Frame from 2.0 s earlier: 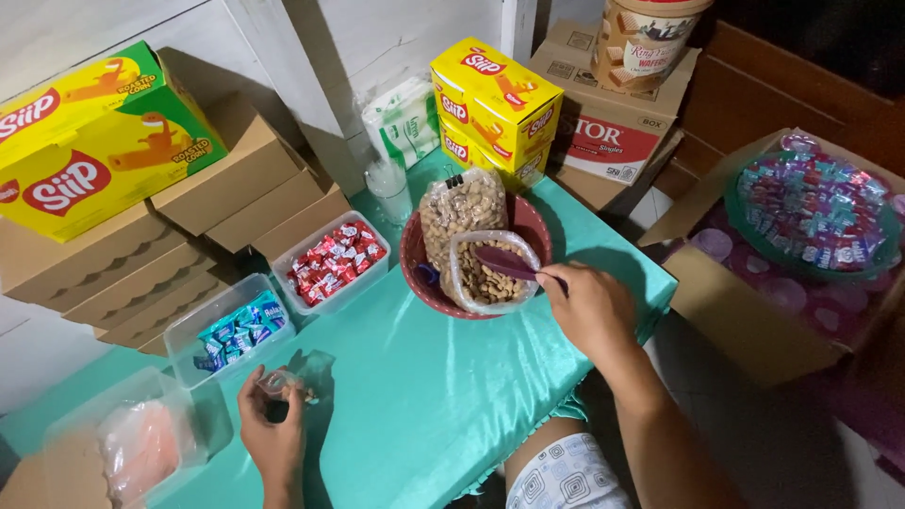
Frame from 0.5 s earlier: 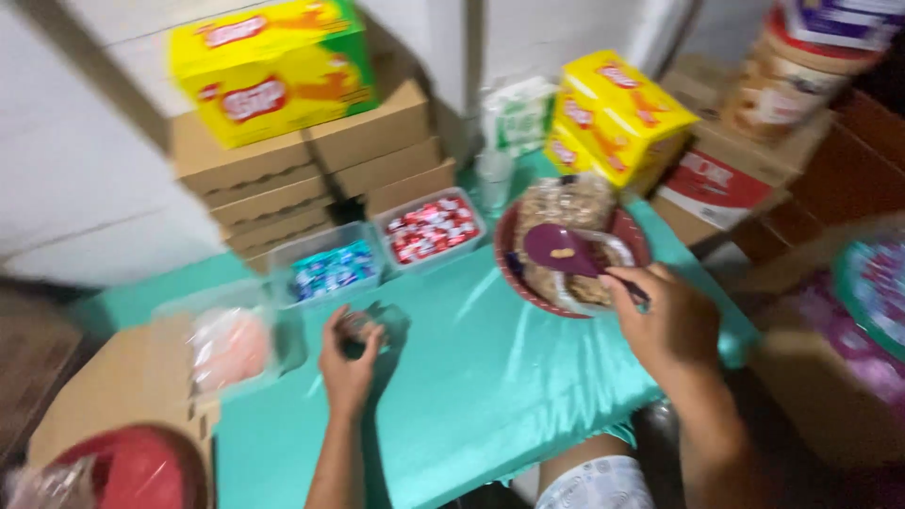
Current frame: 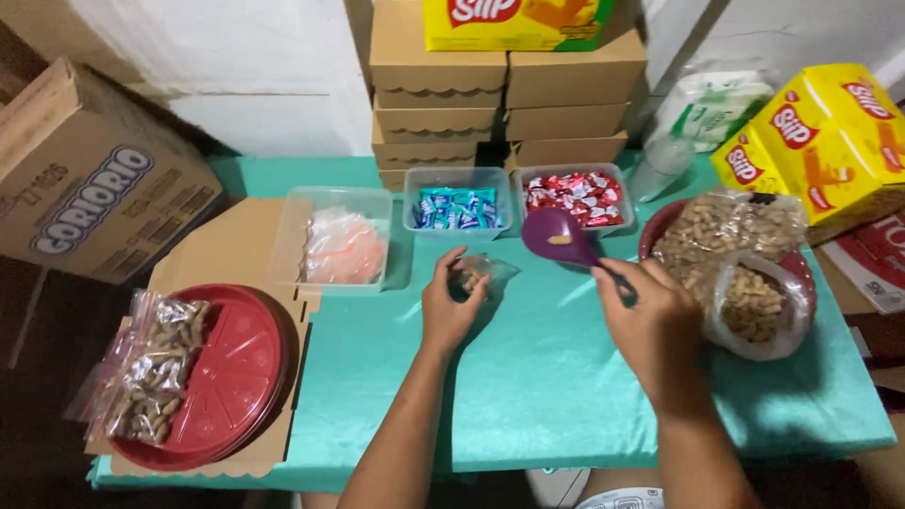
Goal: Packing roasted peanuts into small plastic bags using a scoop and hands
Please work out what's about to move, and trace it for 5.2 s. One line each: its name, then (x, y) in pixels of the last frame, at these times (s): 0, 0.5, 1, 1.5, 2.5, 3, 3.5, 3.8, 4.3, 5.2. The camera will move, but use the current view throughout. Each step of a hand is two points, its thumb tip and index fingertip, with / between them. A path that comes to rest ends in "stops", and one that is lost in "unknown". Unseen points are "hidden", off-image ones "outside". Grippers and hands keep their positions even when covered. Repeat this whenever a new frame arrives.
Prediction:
purple plastic scoop: (577, 252) (517, 253) (513, 259) (611, 270) (766, 313) (758, 313) (741, 318) (742, 320) (731, 305) (744, 311)
small clear plastic bag of peanuts: (474, 276) (473, 279) (478, 277) (483, 276) (469, 288) (462, 291) stops
left hand: (489, 282)/(464, 249) (491, 282)/(467, 249) (469, 279)/(468, 250) (481, 297)/(470, 248) (493, 305)/(463, 274) (482, 294)/(461, 275) (484, 292)/(465, 272) stops
right hand: (593, 275)/(599, 264) (537, 270)/(543, 265) (538, 270)/(541, 272) (630, 295)/(634, 289) (803, 344)/(822, 333) (796, 347)/(806, 339) (782, 348)/(783, 346) (786, 350)/(788, 347) (769, 343)/(781, 326) (784, 346)/(798, 338)

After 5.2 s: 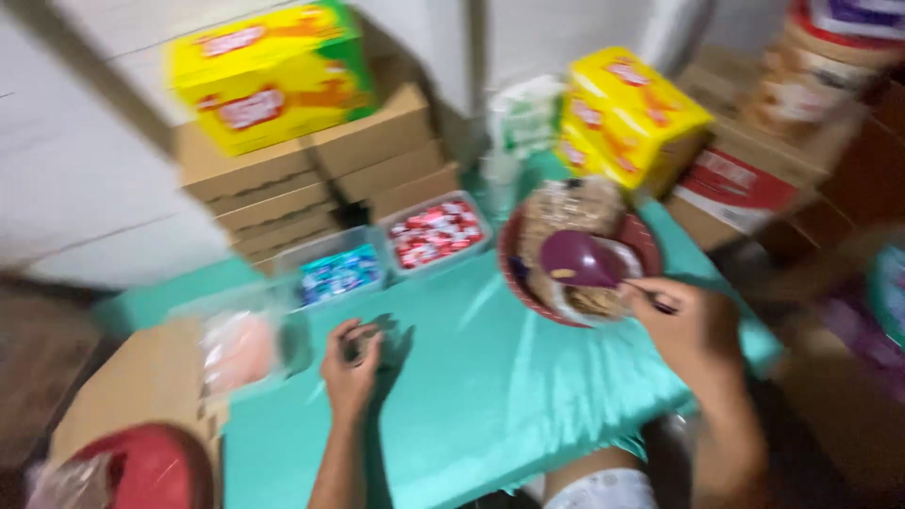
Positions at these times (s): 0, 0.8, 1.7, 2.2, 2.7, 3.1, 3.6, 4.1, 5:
purple plastic scoop: (602, 273) (385, 326) (512, 284) (598, 278) (602, 275) (614, 272) stops
small clear plastic bag of peanuts: (359, 344) (351, 341) (352, 346) (349, 346) (362, 344) (362, 341) (362, 331) (355, 328) (353, 324)
left hand: (378, 341)/(356, 324) (377, 334)/(342, 312) (376, 343)/(338, 322) (377, 342)/(326, 316) (378, 344)/(336, 312) (363, 346)/(323, 321) (351, 340)/(313, 314) (373, 340)/(346, 305) (364, 334)/(352, 314)
right hand: (628, 297)/(639, 284) (388, 342)/(379, 330) (518, 304)/(523, 291) (629, 305)/(633, 289) (630, 296)/(636, 275) (478, 283)/(471, 266) (362, 325)/(360, 319) (361, 301)/(359, 308) (350, 320)/(352, 319)

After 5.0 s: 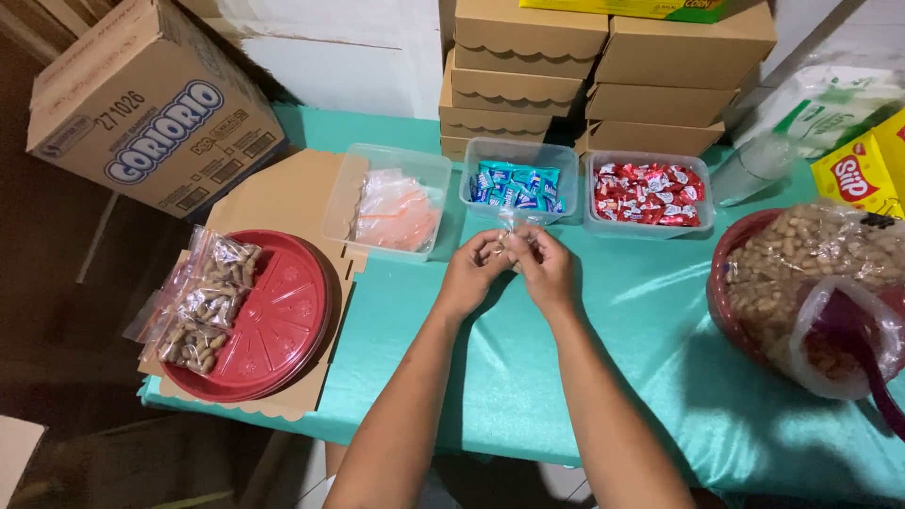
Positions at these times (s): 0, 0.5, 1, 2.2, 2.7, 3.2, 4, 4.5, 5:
purple plastic scoop: (860, 348) (860, 348) (860, 348) (860, 348) (860, 348) (860, 348) (867, 350) (850, 347) (835, 340)
small clear plastic bag of peanuts: (509, 243) (514, 247) (517, 246) (506, 249) (496, 246) (496, 249) (485, 255) stops
left hand: (514, 258)/(508, 232) (513, 253)/(510, 228) (506, 249)/(511, 233) (500, 241)/(498, 225) (521, 250)/(492, 219) (516, 260)/(495, 222) (498, 266)/(489, 230) stops
right hand: (513, 239)/(512, 238) (525, 232)/(517, 237) (516, 237)/(517, 244) (515, 248)/(514, 232) (510, 250)/(516, 241) (505, 258)/(503, 248) outside outside (894, 397)/outside

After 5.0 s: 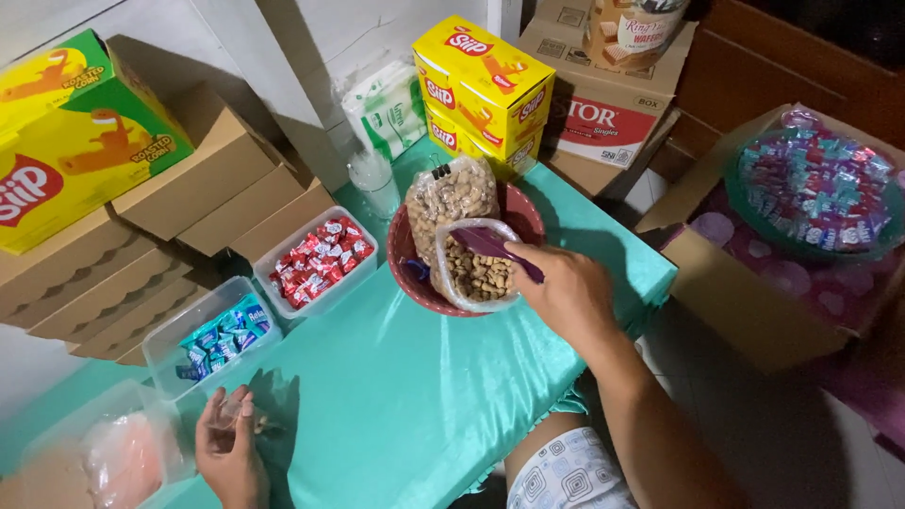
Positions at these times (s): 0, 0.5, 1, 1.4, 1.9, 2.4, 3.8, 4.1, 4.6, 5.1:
purple plastic scoop: (498, 247) (499, 252) (501, 255) (500, 257) (491, 262) (515, 259) (265, 375) (365, 316) (517, 272) (504, 256)
small clear plastic bag of peanuts: (235, 417) (233, 419) (233, 418) (235, 417) (233, 416) (237, 412) (256, 406) (248, 417) stops
left hand: (247, 410)/(221, 393) (247, 412)/(222, 395) (246, 410)/(220, 393) (245, 411)/(221, 393) (245, 409)/(219, 391) (252, 404)/(229, 388) (282, 397)/(241, 381) (277, 406)/(239, 394) stops
right hand: (520, 272)/(514, 246) (521, 277)/(517, 251) (527, 273)/(522, 252) (522, 278)/(518, 257) (515, 280)/(509, 260) (544, 282)/(543, 262) (286, 384)/(271, 377) (382, 328)/(376, 314) (545, 290)/(537, 267) (535, 269)/(530, 246)

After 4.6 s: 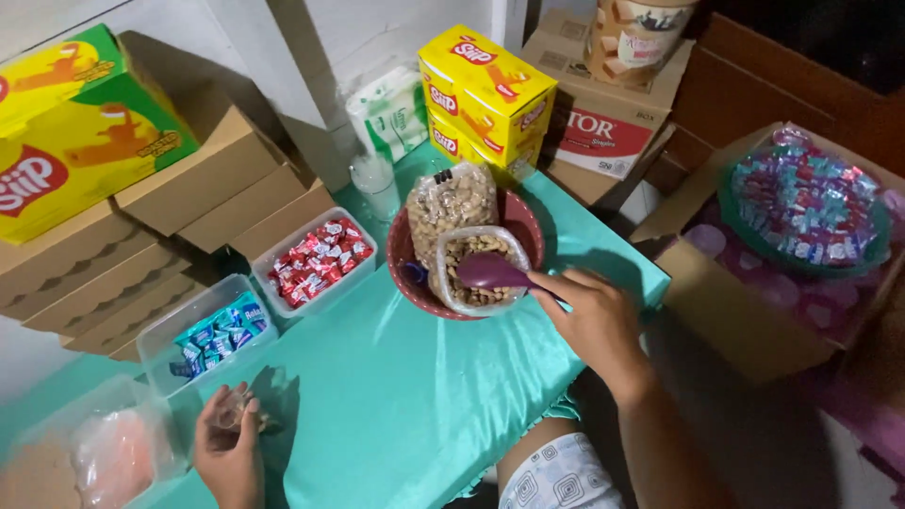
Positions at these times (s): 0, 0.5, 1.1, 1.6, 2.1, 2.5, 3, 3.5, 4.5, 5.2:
purple plastic scoop: (512, 277) (500, 261) (481, 272) stops
small clear plastic bag of peanuts: (235, 413) (237, 414) (233, 413) (225, 412) (256, 400) (257, 404) (260, 399) (259, 401) stops
left hand: (254, 409)/(226, 390) (257, 408)/(227, 389) (264, 399)/(224, 392) (255, 393)/(217, 388) (240, 398)/(224, 386) (240, 396)/(229, 389) (244, 396)/(229, 387) (239, 394)/(247, 389) (233, 400)/(246, 400) (226, 400)/(245, 400)
right hand: (540, 296)/(533, 272) (530, 274)/(526, 251) (256, 393)/(238, 385) (247, 411)/(210, 380) (241, 401)/(239, 381) (242, 383)/(247, 378) (245, 381)/(255, 391) (250, 380)/(254, 384) (248, 385)/(249, 395) (254, 380)/(261, 380)

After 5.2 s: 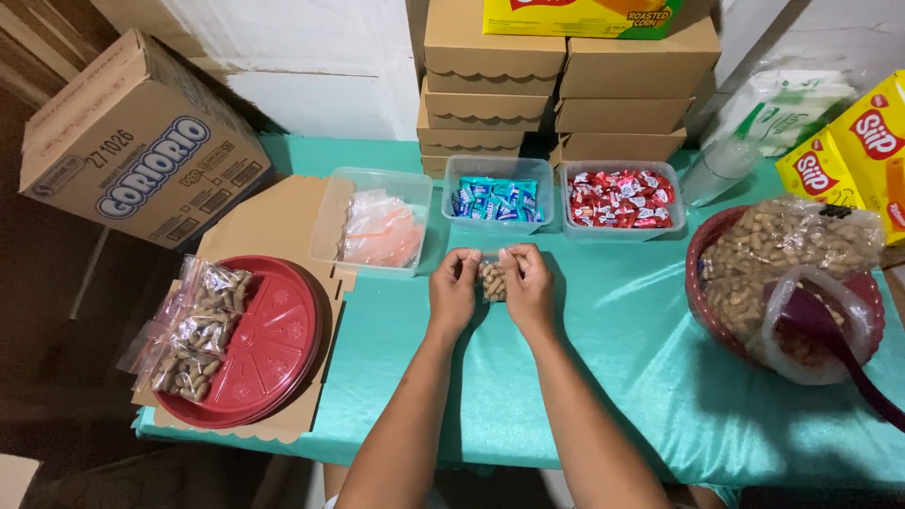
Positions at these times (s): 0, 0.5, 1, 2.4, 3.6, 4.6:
left hand: (475, 252)/(484, 262) (472, 250)/(482, 260) (478, 251)/(486, 259) (478, 252)/(487, 259) (490, 259)/(474, 245) (494, 264)/(496, 263)

